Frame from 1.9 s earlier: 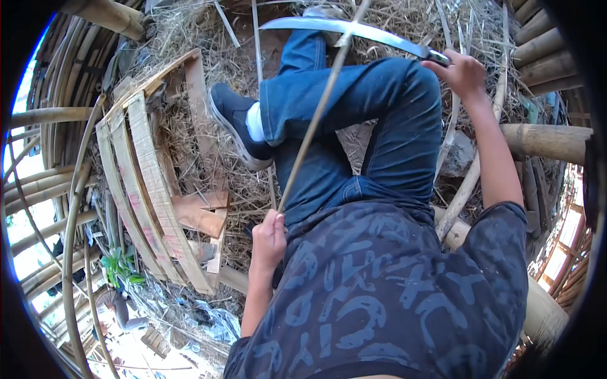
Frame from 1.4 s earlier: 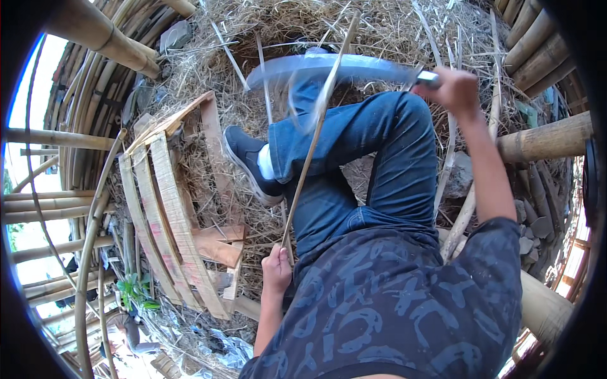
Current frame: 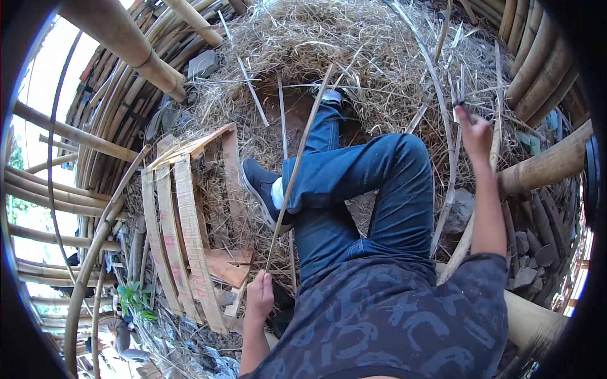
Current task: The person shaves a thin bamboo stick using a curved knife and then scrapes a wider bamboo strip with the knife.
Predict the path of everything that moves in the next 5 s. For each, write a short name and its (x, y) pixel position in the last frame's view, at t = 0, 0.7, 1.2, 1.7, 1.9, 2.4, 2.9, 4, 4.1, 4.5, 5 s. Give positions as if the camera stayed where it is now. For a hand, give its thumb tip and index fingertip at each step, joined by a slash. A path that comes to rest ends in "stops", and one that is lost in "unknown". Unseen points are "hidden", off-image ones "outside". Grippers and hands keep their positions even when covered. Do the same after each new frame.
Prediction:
curved knife with dark handle: (462, 91) (409, 112) (413, 114) (411, 114) (410, 113) (413, 116) (411, 130) (307, 211) (307, 209) (312, 203) (301, 216)
thin bamboo stick: (296, 169) (339, 172) (340, 171) (340, 171) (341, 172) (340, 175) (335, 193) (327, 227) (327, 227) (324, 228) (316, 233)
left hand: (267, 275)/(268, 283) (312, 245)/(312, 257) (305, 238)/(300, 253) (304, 235)/(296, 252) (305, 235)/(297, 252) (307, 234)/(300, 252) (315, 231)/(310, 251) (322, 244)/(318, 255) (321, 247)/(317, 259) (311, 262)/(309, 273) (301, 276)/(300, 288)
right hand: (455, 108)/(465, 131) (412, 161)/(416, 173) (416, 158)/(420, 172) (415, 159)/(419, 174) (414, 159)/(419, 175) (422, 150)/(420, 172) (407, 170)/(412, 182) (353, 233)/(373, 227) (354, 233)/(375, 228) (356, 230)/(376, 226) (346, 236)/(366, 227)

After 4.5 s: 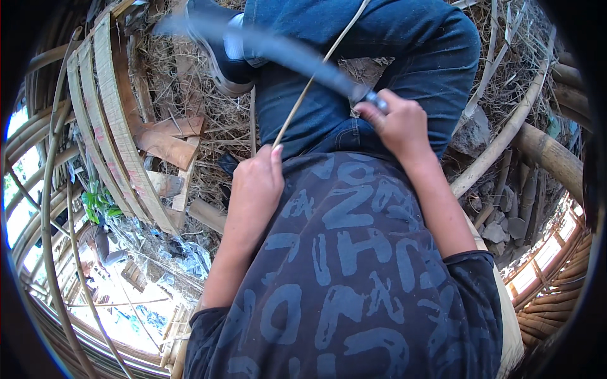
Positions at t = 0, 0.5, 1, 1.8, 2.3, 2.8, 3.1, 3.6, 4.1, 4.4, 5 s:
curved knife with dark handle: (289, 54) (268, 72) (320, 23) (342, 19) outside (335, 12) (331, 4) (332, 10) (333, 9) outside outside
thin bamboo stick: (303, 95) (289, 102) (315, 88) (340, 55) (351, 48) (339, 46) (331, 39) (336, 53) (334, 55) (335, 56) (333, 34)
left hand: (277, 148)/(272, 163) (260, 170)/(258, 187) (262, 180)/(260, 190) (276, 133)/(273, 143) (275, 133)/(274, 143) (267, 134)/(264, 145) (263, 127)/(263, 136) (269, 124)/(268, 131) (269, 125)/(270, 128) (270, 126)/(271, 126) (266, 129)/(258, 134)
right hand: (354, 109)/(381, 111) (338, 115)/(368, 109) (377, 80)/(408, 86) (409, 71)/(442, 78) (443, 56)/(472, 74) (405, 71)/(441, 80) (399, 58)/(436, 69) (403, 51)/(438, 58) (404, 51)/(439, 58) (441, 37)/(467, 54) (444, 34)/(451, 68)

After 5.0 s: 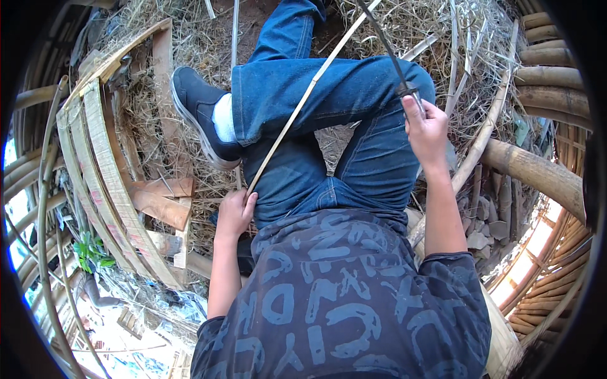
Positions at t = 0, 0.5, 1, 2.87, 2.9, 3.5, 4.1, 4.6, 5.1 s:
curved knife with dark handle: (389, 49) (381, 58) (338, 71) (343, 92) (344, 93) (323, 100) (459, 43) (325, 98) (450, 29)
thin bamboo stick: (305, 97) (298, 100) (287, 95) (404, 127) (404, 128) (408, 116) (415, 113) (401, 104) (415, 110)
left hand: (254, 193)/(246, 197) (263, 173)/(250, 168) (252, 183)/(246, 185) (318, 204)/(308, 212) (316, 204)/(306, 212) (328, 194)/(314, 203) (330, 198)/(317, 207) (320, 190)/(314, 194) (323, 191)/(314, 199)
right hand: (405, 97)/(412, 123) (397, 125)/(401, 146) (367, 146)/(374, 158) (405, 196)/(430, 184) (406, 196)/(432, 183) (407, 187)/(439, 170) (472, 122)/(480, 130) (405, 179)/(440, 169) (481, 134)/(491, 145)

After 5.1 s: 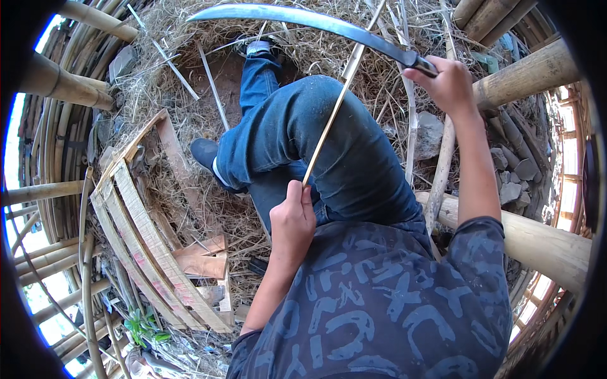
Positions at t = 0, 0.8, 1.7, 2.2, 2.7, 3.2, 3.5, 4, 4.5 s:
curved knife with dark handle: (332, 25) (387, 5) (307, 30) (291, 73) outside (300, 34) (310, 43) (313, 54) (320, 62)
thin bamboo stick: (342, 95) (340, 90) (340, 86) (339, 84) (331, 81) (338, 87) (337, 89) (336, 98) (326, 107)
right hand: (401, 77)/(430, 82) (412, 49)/(437, 58) (387, 61)/(401, 48) (376, 75)/(400, 63) (384, 43)/(404, 44) (358, 82)/(383, 86) (345, 112)/(359, 116) (351, 125)/(364, 128) (359, 117)/(374, 133)

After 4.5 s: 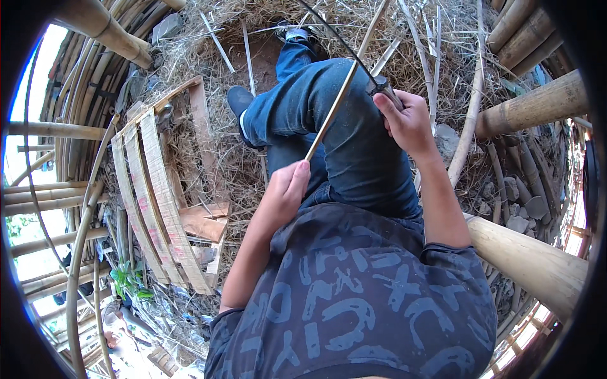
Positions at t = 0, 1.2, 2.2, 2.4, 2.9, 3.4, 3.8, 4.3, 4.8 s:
curved knife with dark handle: (346, 45) (291, 80) (287, 81) (283, 79) (284, 84) (291, 71) (284, 79) (317, 34) (306, 53)
thin bamboo stick: (345, 85) (313, 110) (305, 115) (303, 118) (297, 126) (293, 141) (321, 128) stops
left hand: (307, 162)/(302, 188) (311, 116)/(303, 123) (304, 125)/(300, 130) (303, 124)/(298, 127) (299, 132)/(292, 137) (295, 146)/(290, 157) (330, 139)/(321, 142) (405, 190)/(419, 177) (372, 154)/(379, 132)
right hand: (373, 97)/(387, 118) (344, 107)/(372, 106) (336, 104)/(361, 108) (334, 102)/(358, 106) (331, 105)/(354, 106) (338, 111)/(361, 107) (346, 119)/(362, 118) (319, 75)/(329, 85) (327, 95)/(338, 97)

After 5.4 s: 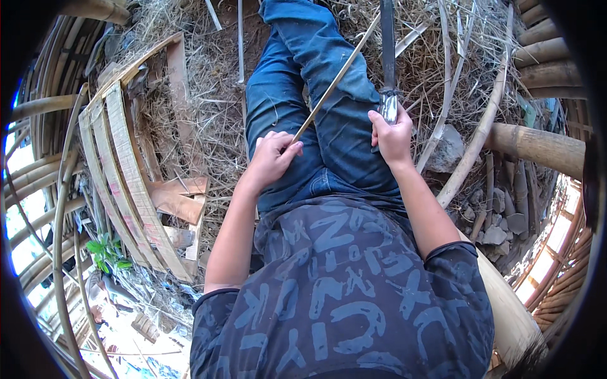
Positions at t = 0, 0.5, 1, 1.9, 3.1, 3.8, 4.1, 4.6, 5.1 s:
curved knife with dark handle: (388, 52) (379, 44) (425, 46) (323, 57) (364, 27) (374, 32) (404, 25) (328, 53) (414, 30)
thin bamboo stick: (304, 127) (306, 127) (307, 132) (308, 118) (317, 124) (318, 123) (317, 119) (314, 123) (315, 125)
left hand: (299, 145)/(295, 152) (285, 163)/(279, 171) (262, 212)/(254, 213) (304, 132)/(299, 142) (307, 138)/(304, 149) stops
right hand: (372, 111)/(378, 113) (369, 105)/(375, 112) (398, 101)/(394, 111) (379, 110)/(391, 103) (403, 67)/(419, 69) (410, 75)/(420, 78) (419, 66)/(425, 77) (373, 90)/(387, 92) (426, 62)/(435, 80)

